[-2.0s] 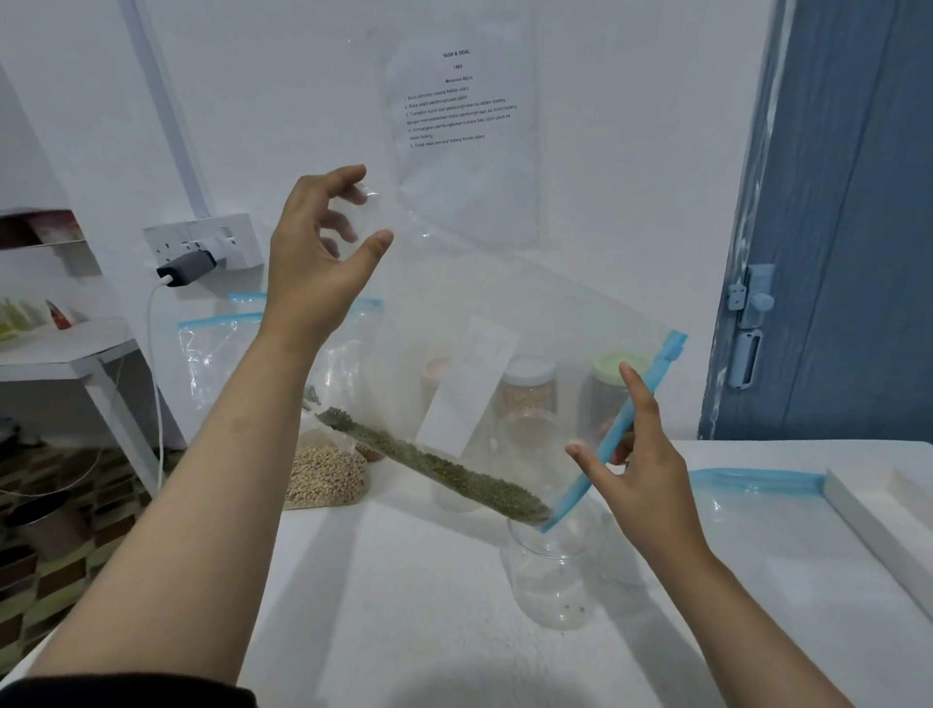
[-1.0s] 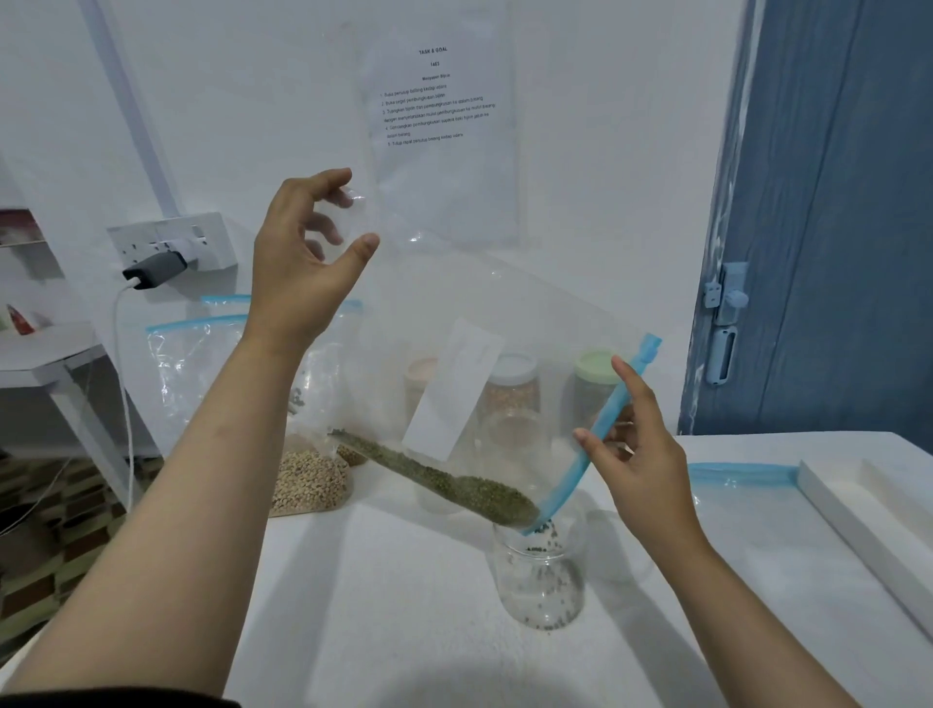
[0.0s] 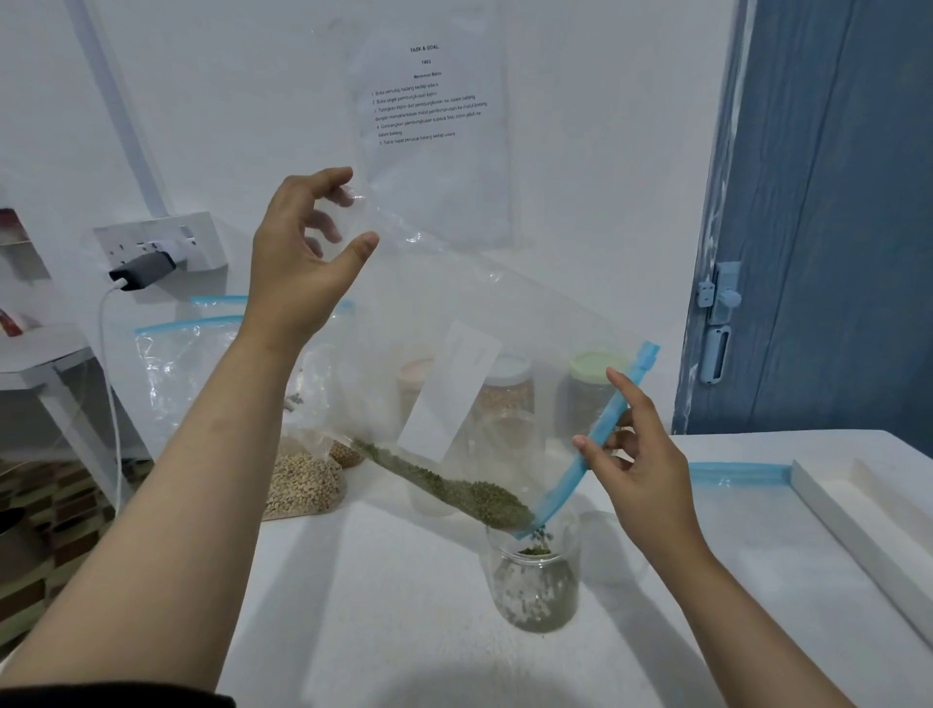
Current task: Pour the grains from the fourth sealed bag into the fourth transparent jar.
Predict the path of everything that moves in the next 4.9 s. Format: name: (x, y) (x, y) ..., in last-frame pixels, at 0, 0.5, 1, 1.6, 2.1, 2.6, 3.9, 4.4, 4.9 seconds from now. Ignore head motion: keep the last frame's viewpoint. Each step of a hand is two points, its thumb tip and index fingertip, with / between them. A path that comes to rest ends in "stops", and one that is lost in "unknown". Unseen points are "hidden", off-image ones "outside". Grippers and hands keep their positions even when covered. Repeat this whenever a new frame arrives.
left hand: (373, 234)/(348, 175) (376, 234)/(350, 176) (377, 236)/(348, 169) (339, 257)/(335, 216) (342, 239)/(339, 196) (328, 315)/(333, 294) (300, 347)/(309, 337) (303, 344)/(313, 333) (285, 382)/(294, 377)
right hand: (580, 436)/(610, 371) (579, 432)/(589, 378) (503, 319)/(501, 262) (517, 321)/(513, 269) (524, 316)/(529, 260) (523, 322)/(523, 277) (524, 321)/(524, 276) (526, 323)/(525, 280) (530, 328)/(525, 290)

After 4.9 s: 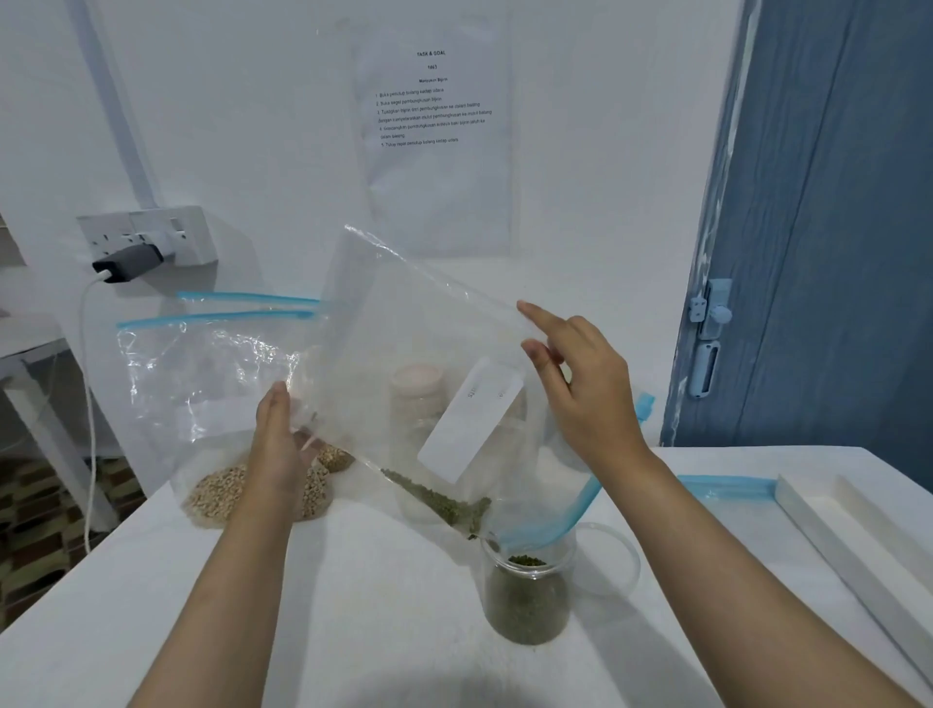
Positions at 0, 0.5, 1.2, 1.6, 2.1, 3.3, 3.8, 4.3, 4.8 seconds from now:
clear zip bag with blue seal: (464, 397) (466, 392) (475, 382) (476, 373) (476, 375) (484, 369) (489, 367) (497, 364) (505, 364)
left hand: (278, 384)/(286, 378) (288, 369)/(312, 378) (296, 371)/(301, 366) (294, 356)/(298, 353) (294, 351)/(303, 351) (305, 336)/(319, 330) (311, 328)/(327, 321) (318, 313)/(334, 307) (325, 305)/(342, 296)
right hand: (534, 337)/(529, 299) (540, 334)/(535, 297) (560, 333)/(558, 298) (566, 331)/(564, 295) (566, 333)/(564, 299) (588, 333)/(586, 295) (594, 336)/(594, 298) (605, 338)/(606, 300) (621, 344)/(620, 309)

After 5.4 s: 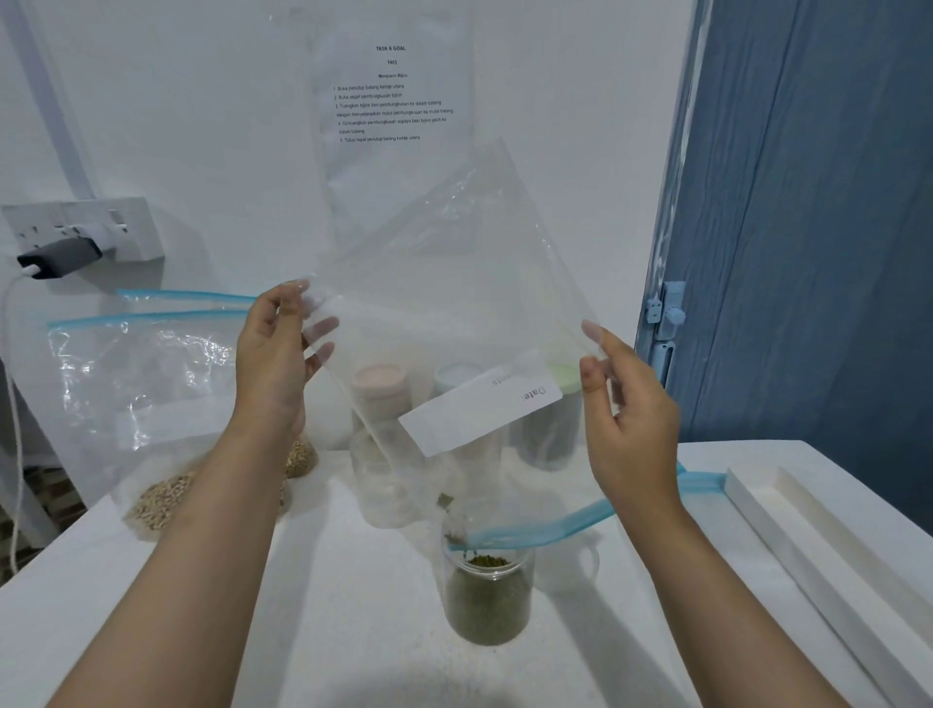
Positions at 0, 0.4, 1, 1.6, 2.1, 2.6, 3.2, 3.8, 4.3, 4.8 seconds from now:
clear zip bag with blue seal: (472, 365) (483, 364) (492, 364) (496, 364) (511, 361) (514, 363) (530, 369) (547, 369) (554, 376) (555, 388)
left hand: (290, 285)/(308, 281) (301, 300)/(289, 280) (354, 324)/(329, 299) (362, 326)/(330, 295) (401, 338)/(360, 295) (411, 342)/(361, 292) (447, 414)/(382, 359) (468, 499)/(431, 410) (461, 514)/(480, 451) (472, 518)/(486, 454)
right hand: (590, 362)/(589, 324) (599, 368)/(593, 335) (610, 380)/(601, 347) (614, 379)/(605, 350) (631, 381)/(621, 352) (623, 390)/(653, 332) (622, 403)/(647, 350) (636, 420)/(661, 366) (633, 414)/(652, 359) (614, 419)/(627, 362)

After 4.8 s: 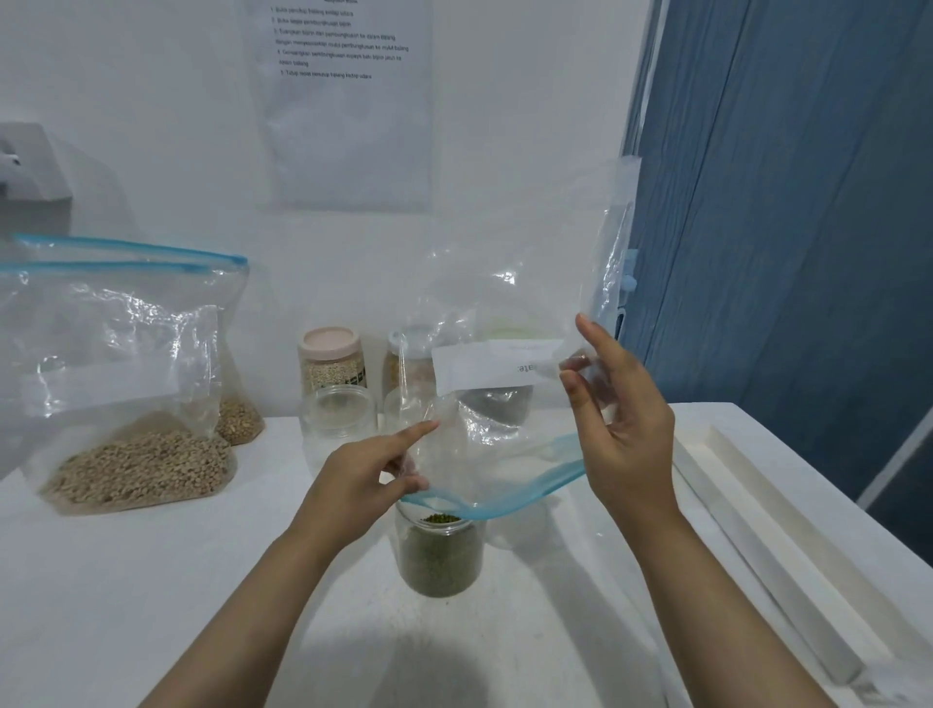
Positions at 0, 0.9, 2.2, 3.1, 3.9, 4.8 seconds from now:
clear zip bag with blue seal: (510, 347) (507, 350) (517, 348) (499, 333) (510, 328) (759, 417)
left hand: (426, 479)/(440, 415) (412, 482)/(440, 414) (422, 475)/(438, 416) (420, 464)/(428, 402) (424, 426)/(430, 383) (568, 399)/(507, 374)
right hand: (567, 377)/(582, 320) (561, 376)/(575, 318) (562, 371)/(572, 316) (559, 364)/(571, 309) (582, 353)/(600, 294) (805, 395)/(832, 335)

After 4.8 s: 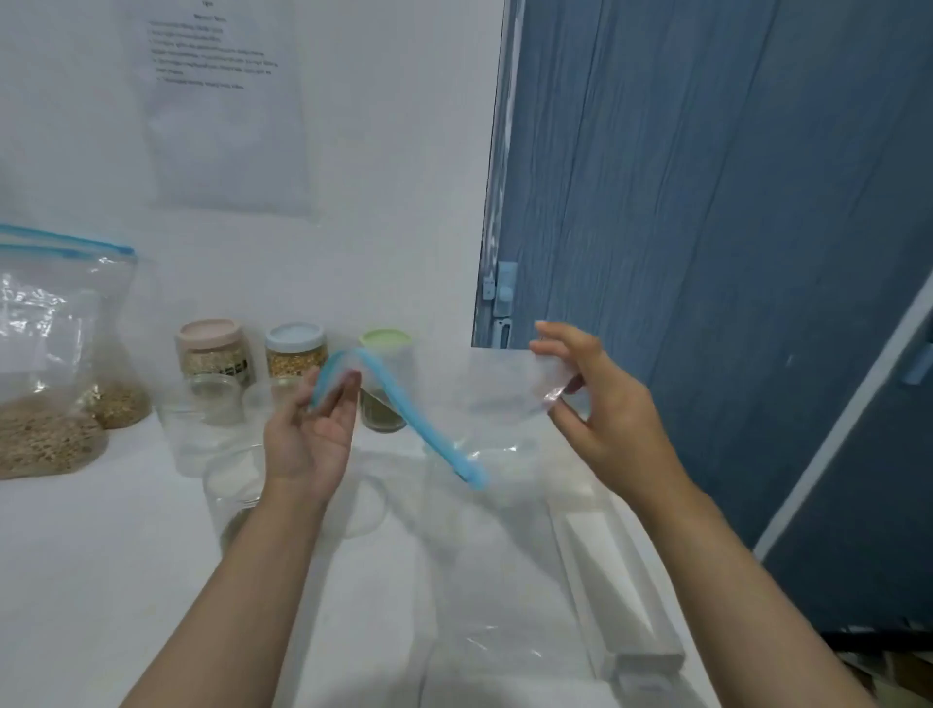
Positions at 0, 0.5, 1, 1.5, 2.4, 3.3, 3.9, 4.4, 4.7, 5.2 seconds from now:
clear zip bag with blue seal: (459, 401) (500, 491) (515, 539) (532, 528) (506, 554) (511, 541) stops
transparent jar: (236, 504) (236, 504) (236, 504) (236, 504) (236, 504) (236, 504) (236, 504) (258, 505) stops
clear round jar lid: (351, 507) (351, 507) (351, 507) (351, 507) (351, 507) (351, 507) (351, 507) (347, 495) (284, 441) (247, 464)
long white tray: (609, 577) (609, 577) (609, 577) (633, 515) (565, 531) (583, 554) (573, 538) stops
left hand: (330, 383)/(326, 365) (426, 438)/(377, 381) (460, 496)/(436, 453) (477, 498)/(451, 455) (490, 510)/(461, 484) (473, 522)/(441, 479) (288, 447)/(289, 400) (225, 458)/(230, 418) (210, 438)/(224, 416) (207, 455)/(224, 435)
right hand: (542, 390)/(536, 332) (563, 407)/(587, 353) (608, 478)/(619, 467) (634, 447)/(636, 422) (584, 474)/(562, 454) (576, 489)/(587, 454) (396, 470)/(399, 444) (325, 507)/(351, 485) (269, 458)/(288, 430) (278, 443)/(306, 422)

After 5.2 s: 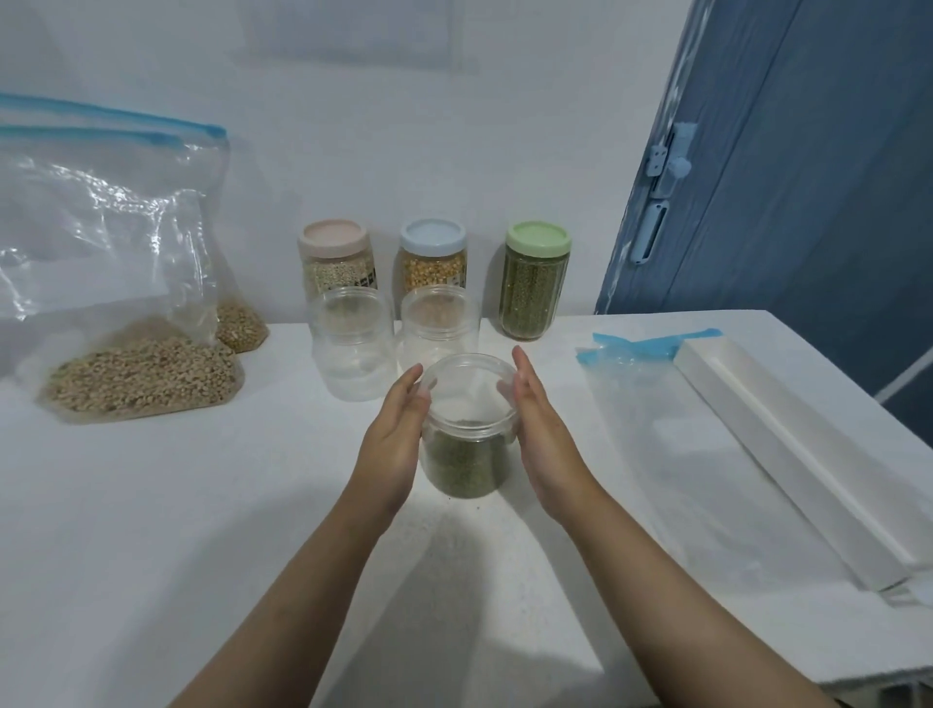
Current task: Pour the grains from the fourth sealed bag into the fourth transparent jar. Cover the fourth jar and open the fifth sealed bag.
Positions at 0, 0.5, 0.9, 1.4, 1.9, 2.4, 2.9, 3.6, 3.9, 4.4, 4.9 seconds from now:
transparent jar: (468, 434) (469, 435) (464, 441) (466, 443) (465, 446) (468, 446) (506, 431) (548, 355) (548, 353) (560, 347) (560, 347)
clear round jar lid: (471, 391) (468, 395) (463, 399) (468, 401) (467, 406) (469, 404) (509, 392) (551, 319) (554, 317) (565, 316) (565, 316)
left hand: (426, 384)/(425, 359) (433, 395)/(428, 364) (442, 384)/(434, 365) (422, 391)/(429, 365) (432, 388)/(439, 370) (425, 384)/(442, 368) (480, 371)/(492, 360) (549, 304)/(529, 300) (532, 300)/(516, 297) (442, 296)/(417, 267) (432, 322)/(419, 307)
right hand: (517, 367)/(512, 340) (512, 366)/(491, 366) (500, 364)/(472, 366) (527, 368)/(492, 369) (509, 378)/(491, 370) (496, 385)/(497, 376) (540, 371)/(528, 355) (589, 302)/(575, 297) (599, 297)/(590, 288) (503, 273)/(493, 261) (471, 315)/(484, 295)

